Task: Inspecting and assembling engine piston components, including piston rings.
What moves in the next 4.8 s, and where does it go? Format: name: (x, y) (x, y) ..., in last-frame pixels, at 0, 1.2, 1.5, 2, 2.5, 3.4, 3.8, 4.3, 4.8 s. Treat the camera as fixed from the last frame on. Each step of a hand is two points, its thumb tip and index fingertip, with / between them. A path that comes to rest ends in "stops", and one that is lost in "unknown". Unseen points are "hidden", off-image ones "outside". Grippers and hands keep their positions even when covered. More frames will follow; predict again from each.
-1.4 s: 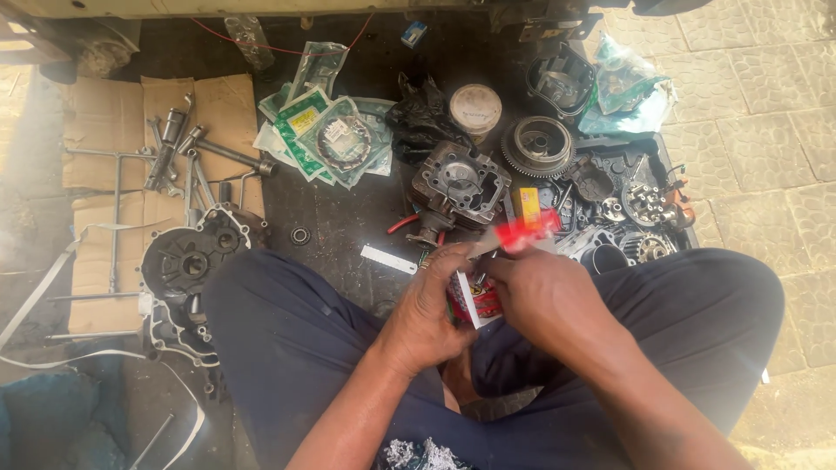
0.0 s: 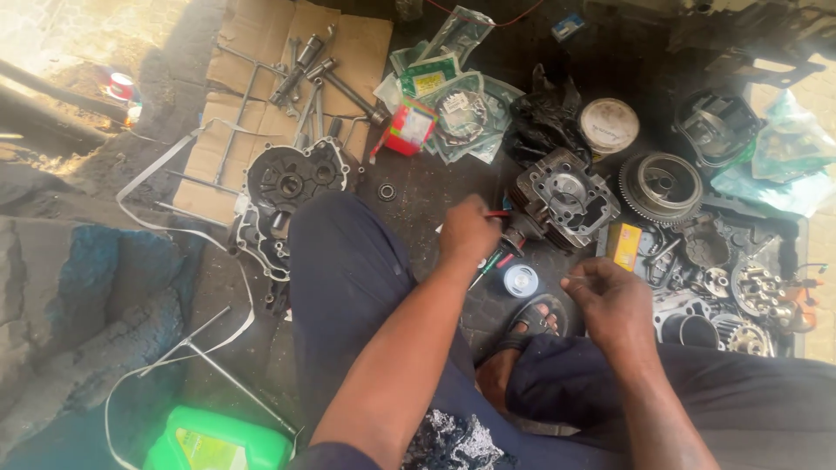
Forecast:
small clear plastic bag: hidden (562, 273) (556, 284) (571, 276) (571, 279) (472, 168) hidden hidden hidden
left hand: (494, 219)/(484, 215) (560, 288)/(559, 255) (559, 281)/(554, 262) (564, 284)/(559, 257) (552, 277)/(554, 288) (454, 178)/(448, 179) (461, 177)/(444, 165) (469, 179)/(455, 170) (469, 183)/(455, 171)
right hand: (566, 284)/(573, 273) (592, 269)/(587, 288) (558, 303)/(564, 270) (581, 276)/(576, 278) (582, 281)/(585, 275) (581, 290)/(582, 287) (556, 288)/(554, 284) (566, 223)/(567, 218) (559, 218)/(562, 212)

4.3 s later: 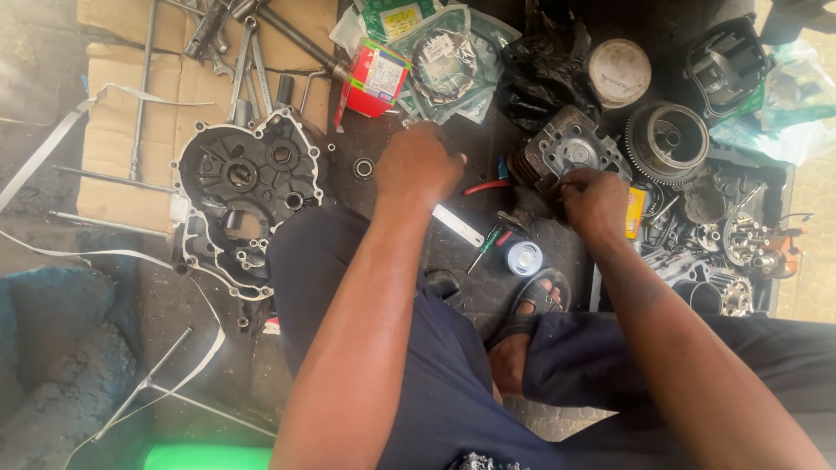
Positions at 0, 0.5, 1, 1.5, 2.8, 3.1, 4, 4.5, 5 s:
silver piston: (524, 258) (524, 258) (524, 258) (516, 262) (618, 325) (614, 336) (625, 351) (622, 355) (555, 353)
plastic-wrapped piston pin: (410, 123) (402, 125) (404, 125) (408, 128) (489, 155) stops
left hand: (462, 158)/(442, 144) (462, 163)/(441, 144) (468, 163)/(446, 142) (468, 166)/(448, 147) (608, 327)/(595, 270) (620, 357)/(609, 284) (629, 384)/(623, 299) (622, 380)/(622, 313) (539, 367)/(538, 299)
right hand: (566, 189)/(566, 181) (557, 182)/(560, 175) (558, 272)/(534, 254) (511, 293)/(536, 247) (652, 359)/(652, 343) (654, 358)/(651, 338) (633, 368)/(685, 359) (617, 372)/(668, 343) (619, 391)/(622, 364)

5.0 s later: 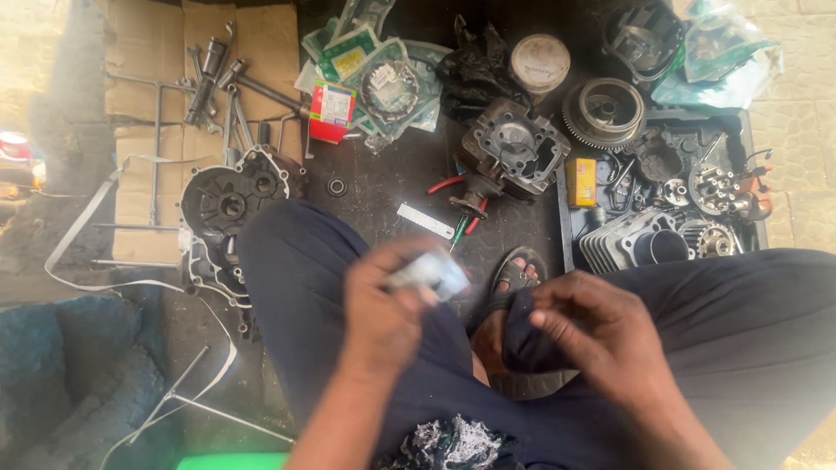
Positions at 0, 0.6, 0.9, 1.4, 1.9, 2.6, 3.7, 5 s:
silver piston: (431, 277) (342, 173) (340, 168) (366, 171) (507, 314) (518, 356) (502, 352) (492, 345)
small green screwdriver: (458, 231) (458, 231) (440, 255) hidden hidden (571, 361) (551, 383) (521, 358)
left hand: (424, 292)/(436, 249) (327, 174)/(331, 139) (327, 168)/(336, 139) (342, 177)/(358, 136) (507, 341)/(510, 270) (527, 388)/(519, 303) (519, 387)/(508, 324) (506, 372)/(502, 323)
right hand: (535, 322)/(537, 300) (470, 294)/(462, 289) (461, 261)/(447, 250) (471, 414)/(460, 395) outside (546, 382)/(542, 353) (579, 419)/(560, 376) (571, 396)/(527, 356)

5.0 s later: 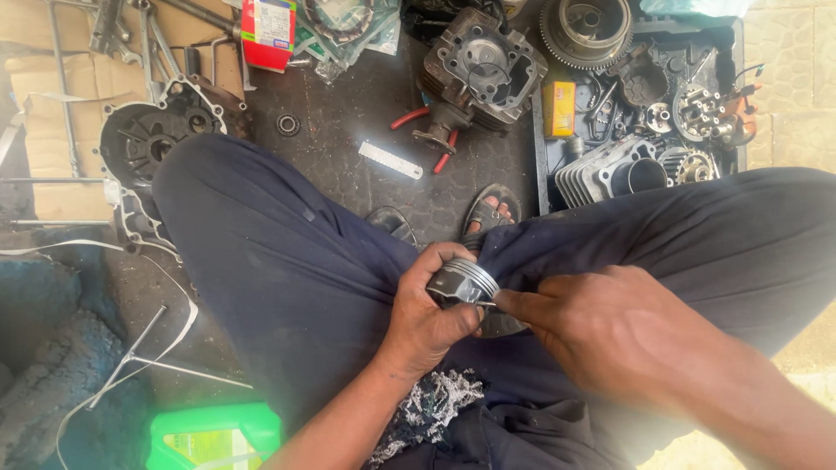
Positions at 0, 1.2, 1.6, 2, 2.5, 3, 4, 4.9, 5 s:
silver piston: (464, 287) (473, 292) (471, 290) (466, 289) (464, 294) (454, 295) (449, 324) (464, 329) (466, 330)
small green screwdriver: (489, 304) (494, 312) (495, 310) (537, 294) (501, 314) (492, 316) hidden (498, 359) (502, 359)
left hand: (475, 316)/(476, 264) (493, 323)/(487, 271) (486, 323)/(484, 269) (475, 303)/(475, 260) (472, 317)/(472, 266) (458, 317)/(461, 269) (459, 362)/(468, 307) (482, 367)/(478, 310) (484, 363)/(476, 305)
right hand: (546, 335)/(502, 296) (547, 337)/(507, 312) (552, 348)/(515, 303) (565, 326)/(555, 286) (505, 322)/(510, 338) (494, 326)/(504, 337) (490, 348)/(515, 377) (512, 372)/(543, 385) (519, 372)/(551, 386)

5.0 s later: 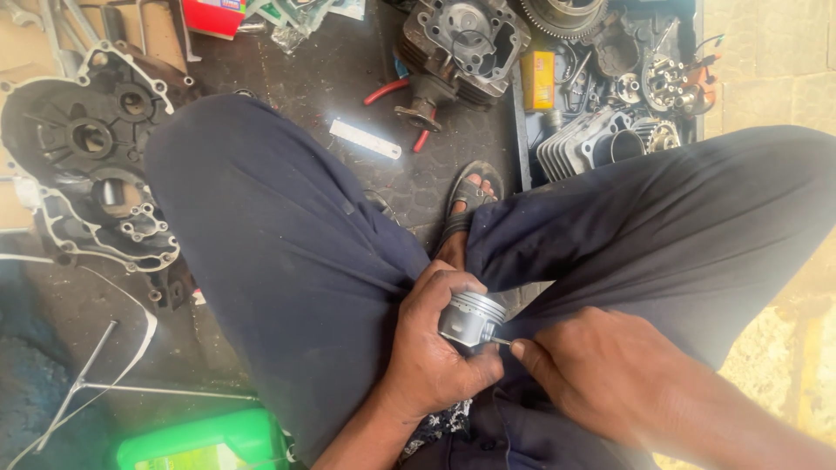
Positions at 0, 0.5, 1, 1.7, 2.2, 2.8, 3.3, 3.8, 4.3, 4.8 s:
silver piston: (472, 320) (471, 314) (459, 304) (454, 298) (454, 292) (447, 291) (451, 284) (469, 281) (458, 278) (465, 287)
small green screwdriver: (503, 342) (500, 332) (486, 322) hidden hidden hidden (480, 300) (566, 292) (483, 298) hidden
left hand: (493, 350)/(480, 292) (493, 343)/(477, 286) (493, 327)/(467, 280) (484, 329)/(462, 275) (479, 323)/(457, 263) (470, 325)/(445, 252) (462, 311)/(441, 243) (469, 305)/(454, 231) (494, 310)/(448, 244) (488, 314)/(457, 252)
right hand: (523, 354)/(553, 363) (516, 338)/(544, 353) (506, 326)/(539, 337) (488, 320)/(518, 328) (484, 314)/(508, 322) (478, 311)/(497, 316) (492, 312)/(511, 298) (559, 312)/(557, 279) (495, 310)/(495, 335) (498, 313)/(509, 314)

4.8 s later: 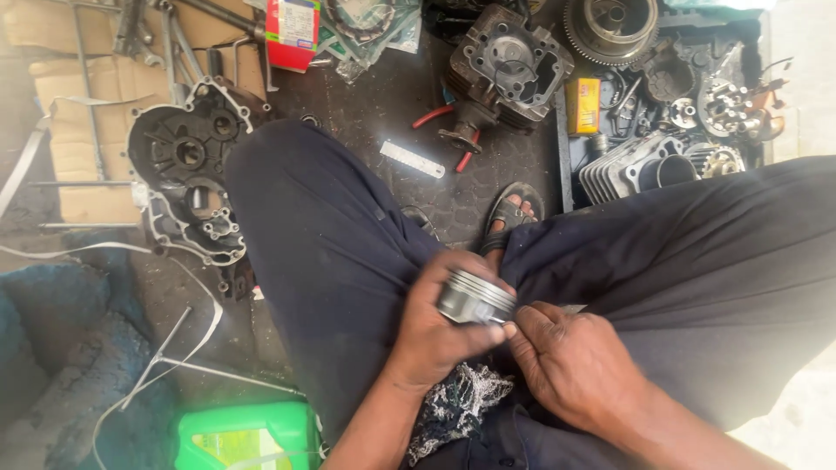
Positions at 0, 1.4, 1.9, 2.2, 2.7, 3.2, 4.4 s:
silver piston: (475, 300) (463, 316) (328, 83) (189, 111) (200, 95) (214, 103) hidden
small green screwdriver: hidden hidden (494, 238) (471, 237) (400, 208) hidden hidden
left hand: (494, 328)/(471, 267) (383, 237)/(466, 258) (233, 28)/(313, 30) (86, 103)/(170, 66) (98, 91)/(164, 46) (106, 96)/(171, 63) unknown
right hand: (510, 330)/(522, 333) (457, 360)/(470, 263) (501, 243)/(503, 233) (478, 247)/(476, 236) (396, 213)/(406, 216) (342, 96)/(349, 92) (580, 243)/(569, 214)

